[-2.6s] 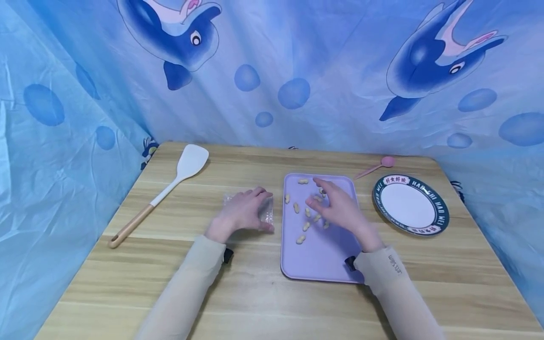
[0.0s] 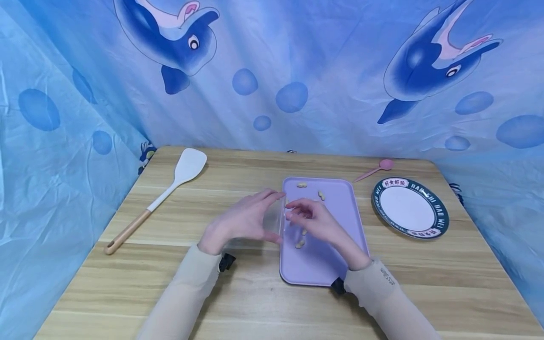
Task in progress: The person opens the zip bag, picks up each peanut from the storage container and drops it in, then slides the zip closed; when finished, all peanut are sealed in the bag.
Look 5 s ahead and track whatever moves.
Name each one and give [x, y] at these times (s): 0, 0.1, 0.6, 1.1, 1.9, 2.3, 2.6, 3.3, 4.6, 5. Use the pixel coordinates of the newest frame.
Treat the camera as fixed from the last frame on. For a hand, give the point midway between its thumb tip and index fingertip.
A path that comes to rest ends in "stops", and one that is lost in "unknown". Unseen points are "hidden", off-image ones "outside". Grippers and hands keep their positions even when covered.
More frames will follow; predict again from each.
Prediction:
right hand: [282, 213] [282, 215] [282, 218] [285, 216] [284, 215] [281, 221] stops

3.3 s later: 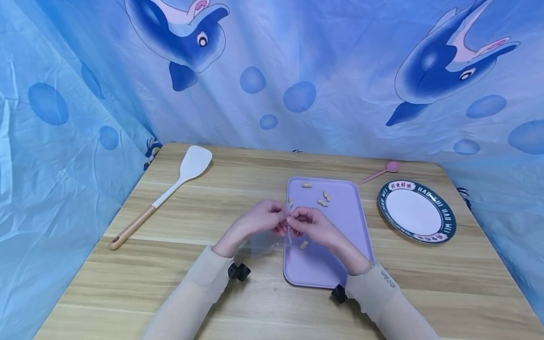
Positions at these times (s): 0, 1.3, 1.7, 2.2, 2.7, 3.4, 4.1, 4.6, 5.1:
left hand: [284, 221] [286, 222] [285, 221] [285, 223] [286, 222] [277, 220] [272, 213] stops
right hand: [284, 224] [283, 227] [284, 225] [286, 223] [289, 222] [294, 219] stops

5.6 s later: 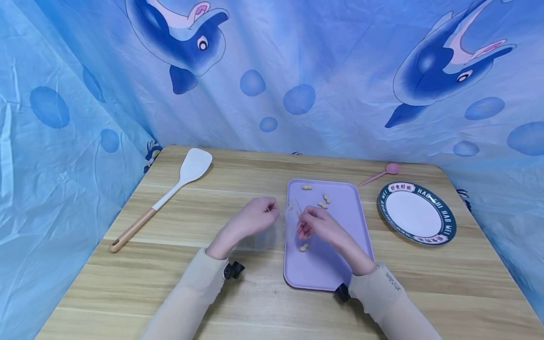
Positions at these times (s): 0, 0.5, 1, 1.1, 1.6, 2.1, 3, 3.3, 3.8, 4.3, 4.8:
left hand: [272, 216] [288, 222] [291, 224] [290, 224] [289, 221] [287, 221] stops
right hand: [296, 223] [295, 224] [293, 225] [292, 225] [294, 226] [296, 226] [323, 199] [328, 192] [321, 198] stops

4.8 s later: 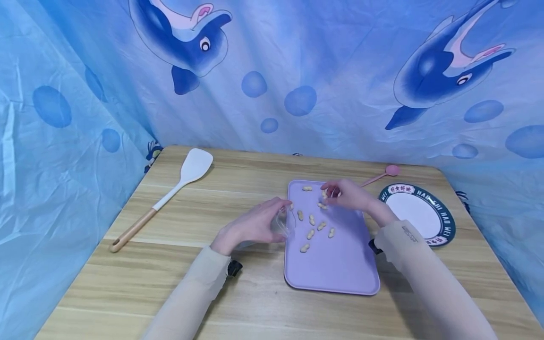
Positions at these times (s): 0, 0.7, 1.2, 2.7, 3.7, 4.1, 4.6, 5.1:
peanut in shell: [325, 194] [296, 214] [292, 217] hidden hidden hidden hidden hidden
peanut in shell: [332, 233] [332, 233] [332, 233] [332, 233] [331, 232] [331, 228] [320, 215] [297, 214]
right hand: [319, 197] [289, 219] [286, 223] [322, 221] [326, 236] [326, 232] [315, 219] [293, 218]

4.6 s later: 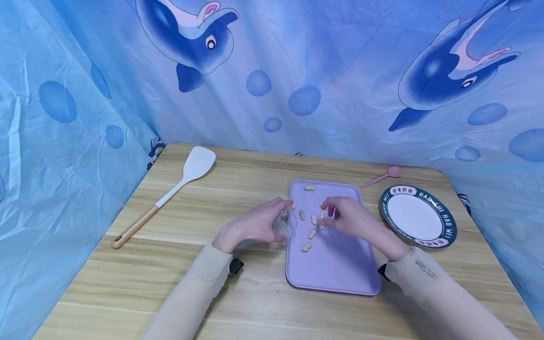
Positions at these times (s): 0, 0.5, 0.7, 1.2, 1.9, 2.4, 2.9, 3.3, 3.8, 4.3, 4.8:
peanut in shell: [322, 214] [300, 213] [296, 216] [296, 217] hidden hidden hidden hidden hidden hidden hidden
right hand: [317, 219] [295, 218] [290, 222] [290, 222] [290, 222] [302, 208] [314, 200] [319, 203] [320, 208] stops

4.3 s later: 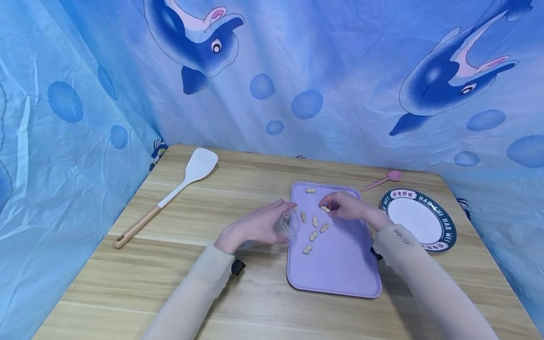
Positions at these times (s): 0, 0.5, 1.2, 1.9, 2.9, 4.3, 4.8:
peanut in shell: [326, 209] [327, 208] [317, 204] [300, 218] hidden hidden hidden
right hand: [321, 212] [322, 211] [309, 208] [292, 223] [291, 225] [320, 225] [318, 231]

